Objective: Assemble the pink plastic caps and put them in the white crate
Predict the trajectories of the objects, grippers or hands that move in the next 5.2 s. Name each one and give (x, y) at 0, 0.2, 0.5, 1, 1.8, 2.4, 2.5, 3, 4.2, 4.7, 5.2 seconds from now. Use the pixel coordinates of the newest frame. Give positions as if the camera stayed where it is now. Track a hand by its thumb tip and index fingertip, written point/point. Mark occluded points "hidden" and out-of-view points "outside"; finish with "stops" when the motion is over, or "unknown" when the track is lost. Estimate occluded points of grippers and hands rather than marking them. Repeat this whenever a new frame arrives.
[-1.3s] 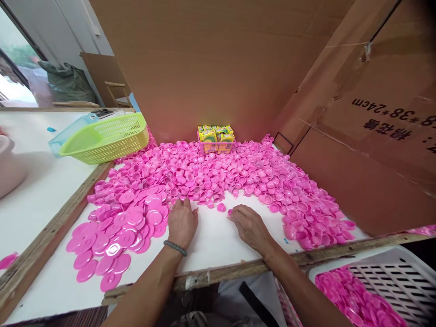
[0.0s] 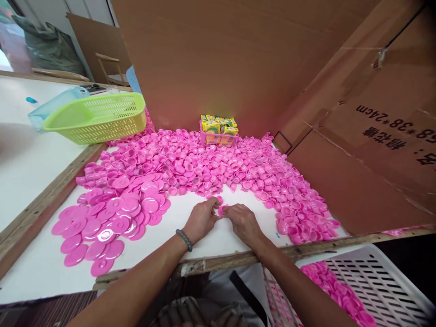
pink plastic cap: (221, 211) (224, 214) (222, 215) (222, 215) (224, 222) (225, 221) (225, 221) (224, 221) hidden hidden hidden
left hand: (218, 216)/(221, 206) (223, 216)/(222, 210) (225, 212)/(217, 208) (223, 214)/(215, 212) (226, 220)/(217, 215) (228, 225)/(218, 217) (228, 224)/(218, 217) (225, 224)/(218, 218) (173, 214)/(171, 211) (196, 221)/(195, 211) (224, 205)/(221, 206)
right hand: (229, 214)/(223, 217) (229, 209)/(225, 210) (222, 219)/(219, 207) (220, 217)/(223, 218) (221, 224)/(224, 222) (225, 223)/(223, 219) (225, 223)/(223, 219) (227, 224)/(224, 223) unknown

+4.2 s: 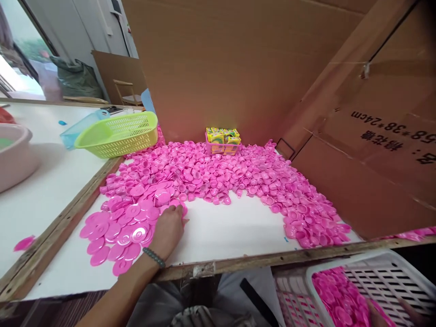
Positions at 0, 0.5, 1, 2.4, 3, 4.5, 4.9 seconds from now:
pink plastic cap: hidden hidden (247, 215) (241, 211) (240, 210) (234, 221) (233, 217)
left hand: (184, 219)/(182, 216) (205, 226)/(203, 216) (231, 210)/(228, 211) (239, 223)/(238, 216) (238, 225)/(239, 219) (234, 217)/(228, 213) (236, 216)/(229, 212)

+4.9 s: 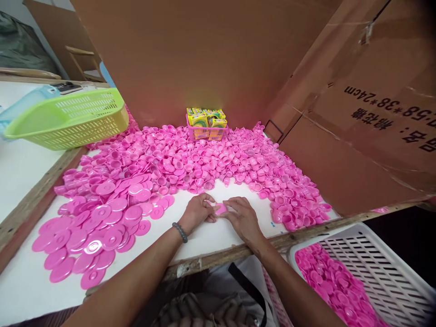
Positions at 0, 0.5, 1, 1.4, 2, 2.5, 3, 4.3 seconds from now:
left hand: (222, 208)/(216, 204) (222, 207)/(220, 204) (220, 207)/(220, 205) (215, 205)/(212, 208) (219, 202)/(213, 206) (219, 206)/(213, 204) (217, 203)/(212, 206) (213, 204)/(211, 207)

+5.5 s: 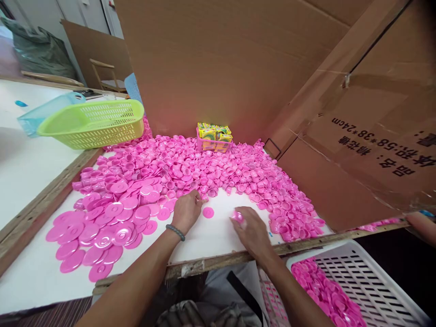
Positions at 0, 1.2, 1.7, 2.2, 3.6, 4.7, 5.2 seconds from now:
left hand: (205, 197)/(200, 200) (201, 199)/(202, 196) (210, 213)/(207, 204) (206, 214)/(207, 202) (215, 211)/(209, 210) (215, 213)/(208, 210) (213, 219)/(210, 212)
right hand: (236, 217)/(235, 210) (212, 199)/(207, 201) (214, 211)/(208, 215) (213, 213)/(207, 217) (211, 220)/(210, 206) (210, 220)/(212, 214) (214, 220)/(211, 213)

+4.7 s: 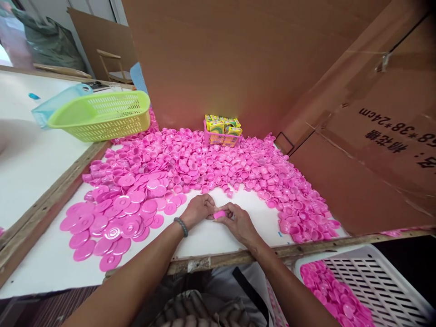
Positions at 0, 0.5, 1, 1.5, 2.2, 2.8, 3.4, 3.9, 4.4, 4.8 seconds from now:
pink plastic cap: (219, 214) (220, 214) (221, 211) (220, 214) (222, 208) (223, 210) (219, 212) (271, 223) hidden hidden
left hand: (222, 211)/(215, 207) (221, 217)/(216, 209) (220, 213)/(216, 208) (223, 212)/(215, 207) (222, 205)/(217, 207) (223, 208)/(216, 205) (224, 205)/(216, 205) (193, 191)/(186, 186) (214, 205)/(209, 203) (219, 203)/(211, 203)
right hand: (217, 218)/(219, 211) (221, 218)/(217, 210) (222, 215)/(219, 206) (221, 215)/(218, 208) (221, 211)/(220, 202) (222, 213)/(221, 202) (221, 214)/(219, 209) (267, 228)/(276, 217) (325, 269)/(338, 262) (234, 192)/(239, 200)

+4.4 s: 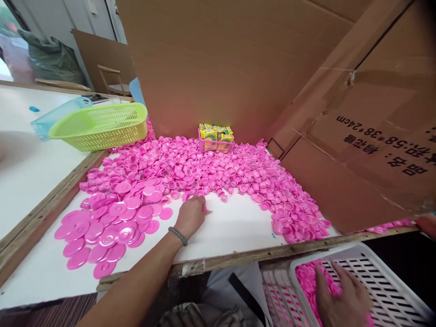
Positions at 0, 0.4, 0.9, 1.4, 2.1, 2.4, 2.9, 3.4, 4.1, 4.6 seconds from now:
left hand: (209, 209)/(205, 208) (214, 207)/(206, 207) (215, 207)/(212, 207) (221, 216)/(221, 208) (221, 214)/(221, 206) (225, 215)/(220, 215) (223, 217)/(216, 214) (226, 217)/(219, 215) (224, 219)/(217, 215) (224, 222)/(216, 216)
right hand: (316, 268)/(328, 261) (227, 196)/(233, 204) (228, 200)/(228, 204) (229, 213)/(227, 217) (227, 210)/(225, 214) (229, 211)/(225, 209) (221, 223)/(219, 217) (221, 225)/(218, 213) (221, 225)/(219, 218) (220, 225)/(219, 218)

